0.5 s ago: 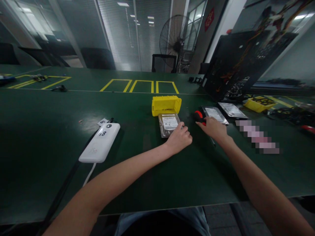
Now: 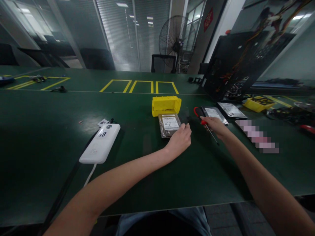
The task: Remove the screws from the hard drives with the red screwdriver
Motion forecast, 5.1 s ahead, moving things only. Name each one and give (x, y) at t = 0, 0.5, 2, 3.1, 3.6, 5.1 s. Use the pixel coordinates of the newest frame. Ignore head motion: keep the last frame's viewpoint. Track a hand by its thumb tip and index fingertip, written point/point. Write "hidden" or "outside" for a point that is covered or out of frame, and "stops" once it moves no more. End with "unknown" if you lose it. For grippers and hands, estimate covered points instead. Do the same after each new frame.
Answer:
red and black screwdriver: (203, 122) (203, 119) (201, 123) (200, 123) (200, 123) (215, 115)
left hand: (187, 139)/(189, 135) (190, 145)/(188, 144) (184, 135)/(183, 133) (186, 136)/(188, 133) (187, 133)/(187, 133) (187, 136)/(185, 134)
right hand: (201, 118)/(200, 122) (203, 114)/(200, 116) (201, 114)/(196, 118) (199, 114)/(194, 119) (198, 115)/(193, 119) (217, 113)/(213, 108)

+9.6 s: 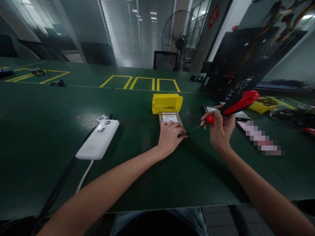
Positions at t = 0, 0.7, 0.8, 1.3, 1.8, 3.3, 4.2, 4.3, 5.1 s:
red and black screwdriver: (218, 115) (218, 116) (217, 115) (217, 115) (215, 115) (216, 115) (213, 114) (213, 113) (210, 113)
right hand: (215, 113)/(217, 109) (216, 113)/(218, 110) (216, 113)/(218, 110) (216, 112)/(217, 109) (215, 111)/(216, 109) (215, 113)/(216, 108) (210, 113)/(210, 105) (211, 113)/(211, 105) (208, 112)/(207, 106)

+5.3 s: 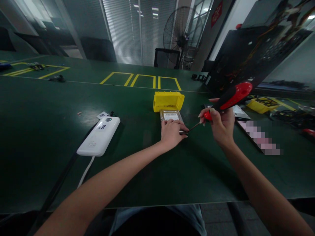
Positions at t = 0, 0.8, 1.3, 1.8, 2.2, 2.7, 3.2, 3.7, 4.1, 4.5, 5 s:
red and black screwdriver: (214, 111) (206, 105) (197, 103) (201, 104) stops
right hand: (211, 110)/(210, 103) (197, 99)/(208, 91) (193, 85)/(196, 79) (199, 86)/(198, 80) (199, 87)/(197, 81) (200, 87)/(197, 81) (199, 88)/(197, 82) (199, 89)/(196, 82) (198, 89)/(198, 82) stops

